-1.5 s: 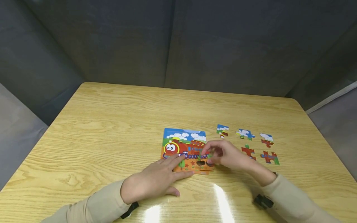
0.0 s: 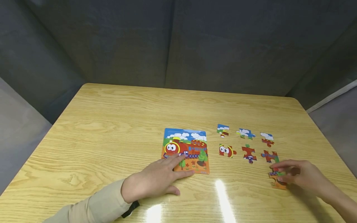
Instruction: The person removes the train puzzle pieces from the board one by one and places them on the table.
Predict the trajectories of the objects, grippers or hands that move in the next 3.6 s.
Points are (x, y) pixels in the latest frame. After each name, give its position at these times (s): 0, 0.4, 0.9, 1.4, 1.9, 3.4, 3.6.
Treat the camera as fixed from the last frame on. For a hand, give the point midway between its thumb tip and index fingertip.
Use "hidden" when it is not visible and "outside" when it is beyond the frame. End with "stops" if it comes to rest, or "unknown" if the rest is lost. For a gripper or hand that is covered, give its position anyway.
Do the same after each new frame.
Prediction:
right hand: (277, 171) (280, 171) (261, 162) (215, 152) (198, 152) (194, 157) (195, 157)

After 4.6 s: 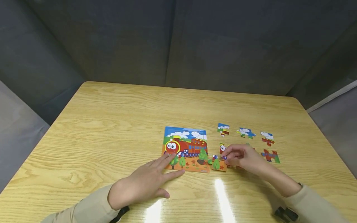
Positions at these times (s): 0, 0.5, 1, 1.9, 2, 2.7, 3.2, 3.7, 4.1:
orange edge puzzle piece with cactus, stars and wheels: (219, 164) (243, 169) (255, 175) (256, 178) (256, 178) hidden hidden hidden hidden
right hand: (227, 157) (249, 163) (260, 167) (258, 167) (252, 165) (194, 150) (186, 147) (183, 148) (180, 150)

